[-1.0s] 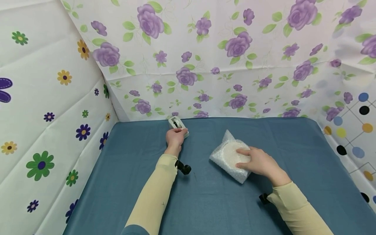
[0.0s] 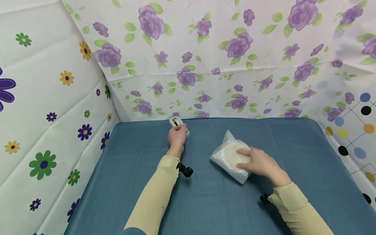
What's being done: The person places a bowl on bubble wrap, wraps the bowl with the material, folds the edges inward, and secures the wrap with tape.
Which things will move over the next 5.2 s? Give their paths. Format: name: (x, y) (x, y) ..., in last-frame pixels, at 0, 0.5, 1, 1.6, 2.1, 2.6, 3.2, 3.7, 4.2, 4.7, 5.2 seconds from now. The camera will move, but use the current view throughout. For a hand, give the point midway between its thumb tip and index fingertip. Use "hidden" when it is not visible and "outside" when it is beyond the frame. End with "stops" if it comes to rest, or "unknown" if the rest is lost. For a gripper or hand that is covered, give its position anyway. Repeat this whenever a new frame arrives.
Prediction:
strip of clear tape: hidden hidden hidden hidden hidden hidden hidden (189, 140) (191, 144) (194, 144) (213, 141)
left hand: (182, 125) (179, 126) (181, 127) (184, 128) (186, 131) (187, 137) (186, 140) (187, 140) (187, 140) (187, 144) (210, 146)

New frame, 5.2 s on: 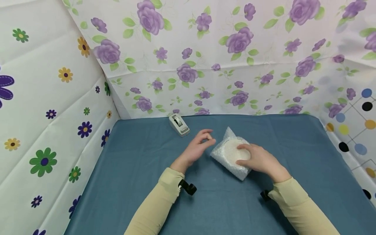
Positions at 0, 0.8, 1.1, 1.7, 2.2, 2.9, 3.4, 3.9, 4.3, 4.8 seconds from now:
strip of clear tape: (214, 138) (236, 150) (235, 151) (234, 152) (240, 151) (238, 151) (238, 153) (239, 152) (238, 153) (238, 155)
left hand: (210, 143) (230, 152) (228, 153) (229, 153) (234, 153) (233, 153) (233, 154) (231, 152) (227, 153) (227, 154)
right hand: (233, 153) (233, 153) (233, 152) (234, 152) (234, 152) (234, 153) (236, 153) (240, 153) (240, 154) (241, 156)

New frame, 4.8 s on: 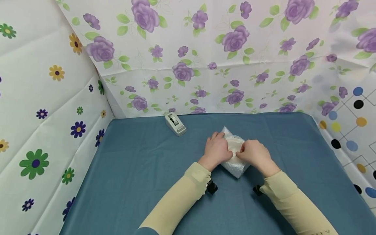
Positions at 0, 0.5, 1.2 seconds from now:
left hand: (224, 153) (224, 148) (223, 138)

